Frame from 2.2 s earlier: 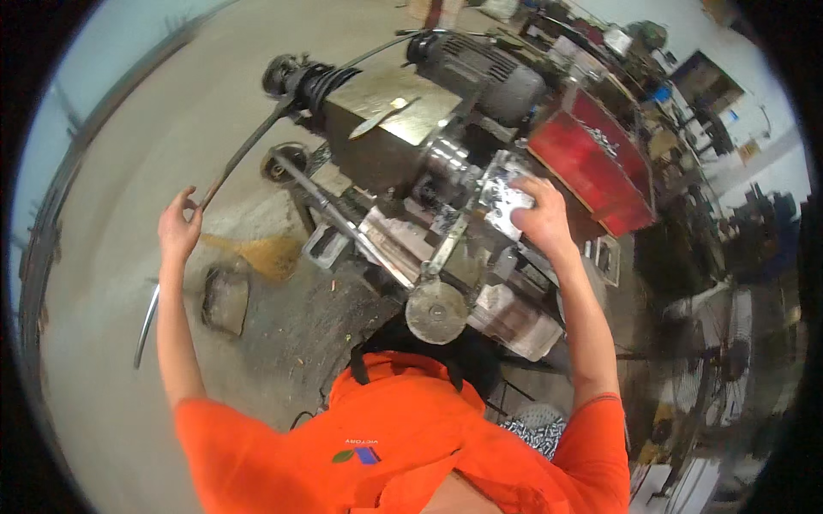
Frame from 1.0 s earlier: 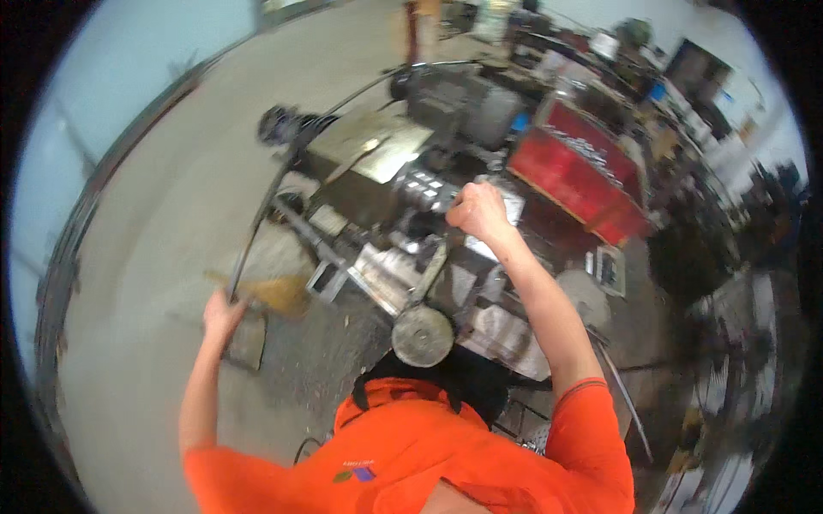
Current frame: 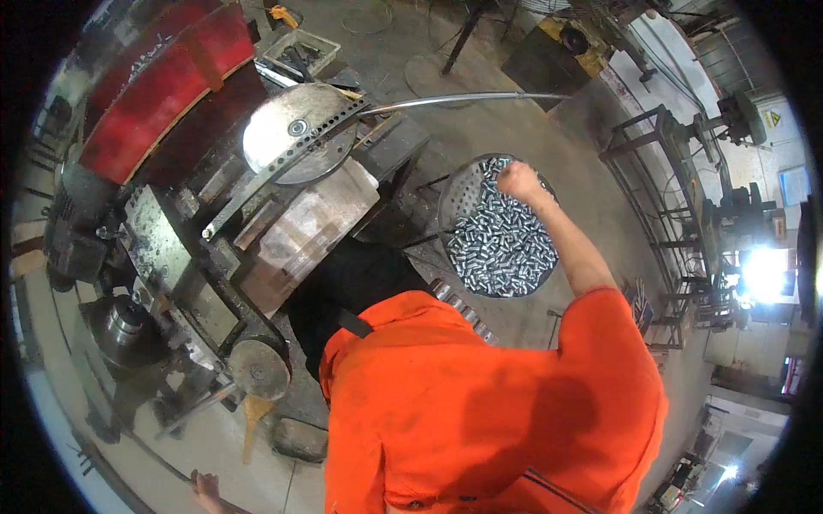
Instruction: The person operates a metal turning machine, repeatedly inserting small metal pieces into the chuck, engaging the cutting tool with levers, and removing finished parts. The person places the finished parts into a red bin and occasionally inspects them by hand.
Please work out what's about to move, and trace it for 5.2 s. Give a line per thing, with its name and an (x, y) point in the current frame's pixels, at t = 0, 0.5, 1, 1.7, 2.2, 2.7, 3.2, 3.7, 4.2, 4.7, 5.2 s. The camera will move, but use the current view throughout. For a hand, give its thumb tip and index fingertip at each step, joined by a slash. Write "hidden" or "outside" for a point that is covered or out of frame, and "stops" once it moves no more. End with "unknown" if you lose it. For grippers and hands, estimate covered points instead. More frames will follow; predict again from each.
long steel chuck lever: (148, 450) (159, 456) (174, 467) (210, 490) (210, 490) (213, 478) (190, 489) stops
steel carriage feed lever: (463, 98) (463, 98) (463, 98) (463, 98) (463, 98) (463, 98) (463, 98) (463, 98) (475, 102) (446, 212) (440, 200)
small metal piece: hidden hidden (375, 203) (228, 332) (139, 286) (142, 288) (144, 283) (136, 292) stops
left hand: (194, 472)/(191, 465) (192, 469)/(192, 465) (177, 418)/(168, 404) (232, 322)/(241, 329) (206, 493)/(194, 489) (249, 484)/(249, 488) (224, 512)/(219, 511) (241, 389)/(228, 384) (186, 415)/(188, 415) (174, 406)/(174, 406) (175, 404)/(183, 407)
right hand: (502, 180)/(504, 176) (479, 198)/(486, 193) (404, 217)/(380, 212) (272, 336)/(247, 336) (155, 286)/(151, 283) (154, 289)/(151, 286) (154, 286)/(151, 285) (227, 225)/(198, 222) (501, 114)/(503, 100) (479, 250)/(467, 249) (483, 240)/(472, 227)

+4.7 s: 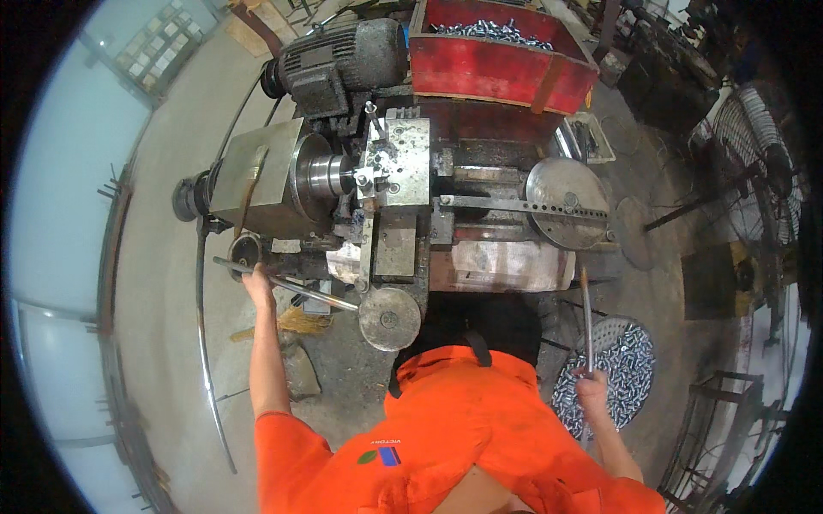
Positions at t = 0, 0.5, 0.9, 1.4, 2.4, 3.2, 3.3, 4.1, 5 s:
long steel chuck lever: (201, 321) (201, 321) (201, 321) (201, 321) (202, 306) (220, 323) (223, 317) (216, 329) (216, 329)
steel carriage feed lever: (589, 341) (591, 329) (667, 274) (664, 277) (665, 291) stops
small metal piece: (351, 175) (351, 175) (351, 175) (351, 175) (351, 175) (346, 172) (346, 173) (548, 127) hidden
left hand: (258, 262)/(257, 260) (260, 261)/(263, 269) (270, 252)/(274, 258) (321, 292)/(309, 297) (218, 296)/(211, 292) (234, 341)/(228, 351) (240, 341)/(233, 351) (266, 307)/(253, 292) (328, 259)/(325, 262)
right hand: (581, 384)/(574, 377) (588, 381)/(589, 365) (673, 283)/(689, 265) (658, 285)/(677, 267) (402, 180)/(384, 160) (355, 189)/(357, 181) (356, 189)/(359, 179) (546, 142)/(541, 118) (611, 358)/(617, 354)

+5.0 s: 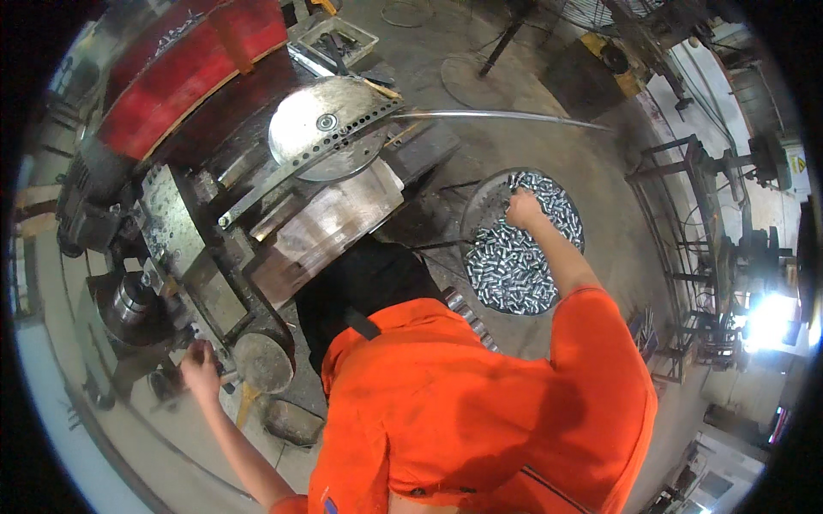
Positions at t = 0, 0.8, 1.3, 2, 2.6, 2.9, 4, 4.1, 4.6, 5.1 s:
long steel chuck lever: (161, 437) (161, 437) (161, 437) (161, 437) (208, 458) (182, 468) stops
steel carriage feed lever: (502, 114) (502, 114) (502, 114) (502, 114) hidden hidden (506, 111) (511, 115) (463, 213) (461, 214)
small metal piece: (512, 194) (287, 273) (228, 333) (149, 268) (150, 276) (154, 264) (148, 273) stops
left hand: (204, 342)/(206, 344) (241, 318)/(233, 311) (219, 329)/(243, 335) (198, 471)/(190, 472) (239, 465)/(248, 474) (211, 494)/(210, 497) (212, 387)/(207, 386) (191, 396)/(193, 395) (175, 382)/(180, 381) (177, 382)/(183, 379)
right hand: (513, 213)/(517, 205) (333, 296)/(305, 282) (266, 351)/(242, 347) (165, 272)/(163, 264) (161, 277)/(158, 273) (163, 272)/(159, 267) (519, 122)/(514, 104) (532, 128)/(531, 114) (498, 265)/(484, 258) (495, 265)/(484, 249)

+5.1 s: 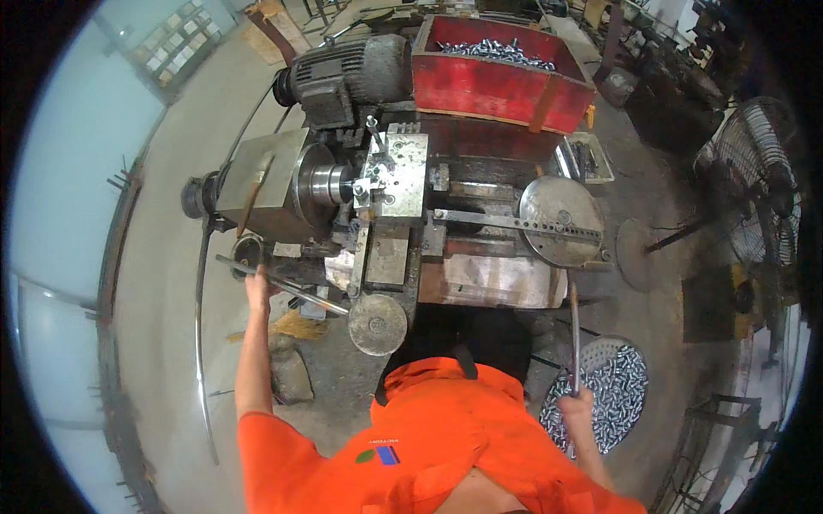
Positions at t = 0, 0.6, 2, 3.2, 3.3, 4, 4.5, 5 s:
long steel chuck lever: (199, 319) (199, 319) (197, 318) (210, 331) (223, 324) (222, 282) (202, 276) (202, 276)
steel carriage feed lever: (576, 347) (656, 283) (660, 297) stops
left hand: (263, 267)/(267, 270) (260, 271)/(269, 275) (220, 319)/(213, 308) (221, 352)/(217, 355) (239, 355)/(232, 359) (233, 324)/(232, 324) (206, 317)/(212, 316) (211, 320)/(214, 321)
right hand: (567, 401)/(569, 384) (644, 295)/(666, 270) outside (355, 199)/(353, 194) (357, 198)/(358, 192) (541, 216)/(536, 189) (607, 372)/(610, 371) (596, 366)/(603, 363)

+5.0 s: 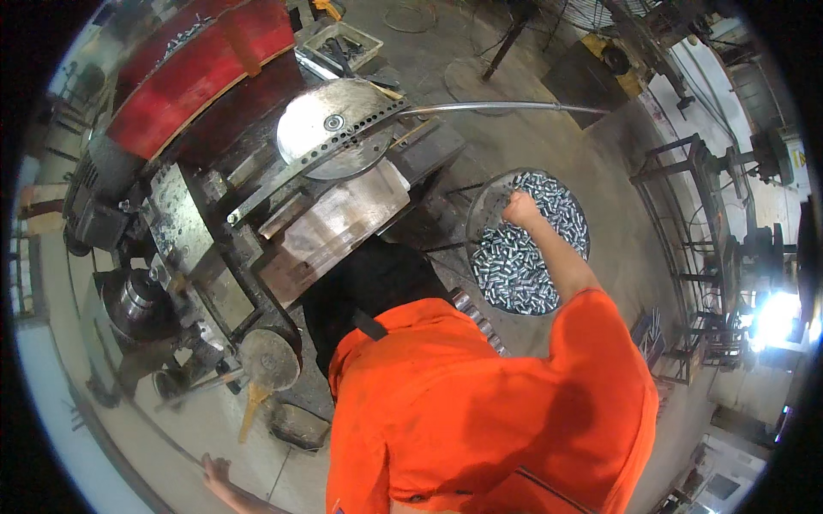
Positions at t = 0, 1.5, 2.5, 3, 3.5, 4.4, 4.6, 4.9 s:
long steel chuck lever: (167, 439) (217, 468) (192, 471) stops
steel carriage feed lever: (504, 105) (504, 105) (504, 105) (503, 107) (500, 155) (470, 199) (496, 146) (498, 126)
small metal piece: (509, 195) (150, 276) (146, 284) stops
left hand: (203, 460)/(206, 457) (254, 474)/(252, 480) (208, 428)/(203, 430) (232, 387)/(225, 380) (174, 390)/(182, 389) (179, 390)/(190, 392) (179, 385)/(190, 386) (189, 400)/(197, 395)
right hand: (505, 209)/(510, 202) (160, 271)/(159, 257) (174, 244)/(162, 238) (475, 112)/(467, 91) (531, 178)/(533, 165) (506, 238)/(504, 228) (530, 162)/(532, 147) (515, 138)/(519, 108)

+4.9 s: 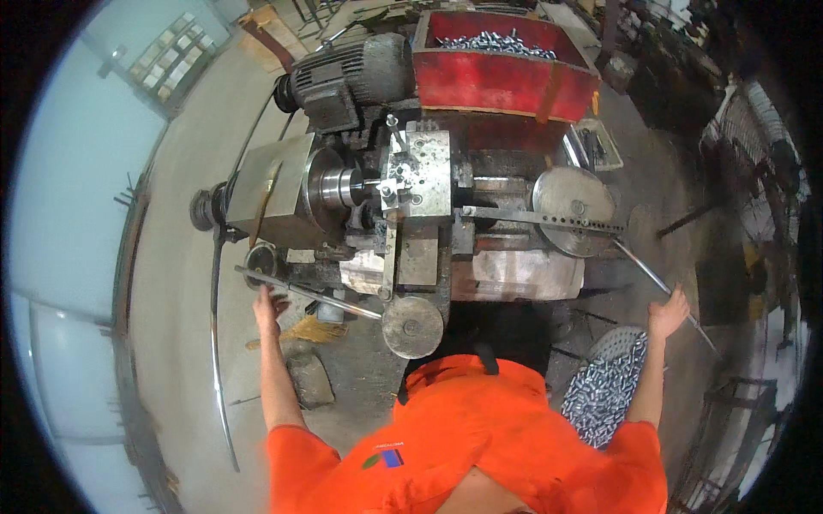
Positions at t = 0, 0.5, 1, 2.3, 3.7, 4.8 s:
long steel chuck lever: (215, 328) (215, 328) (215, 328) (246, 328) (237, 332) (237, 332)
steel carriage feed lever: (664, 288) (662, 299) (629, 315) stops
small metal piece: (365, 186) (365, 186) (365, 186) (379, 170) (437, 265) (512, 64)
left hand: (273, 285)/(280, 287) (340, 304)/(328, 303) (306, 313)/(299, 305) (261, 357)/(249, 354) (380, 287)/(376, 275) (358, 265)/(354, 267)
right hand: (663, 304)/(680, 283) (658, 312)/(674, 295) (628, 223)/(620, 196) (394, 193)/(387, 187) (463, 296)/(438, 279) (518, 118)/(503, 86)

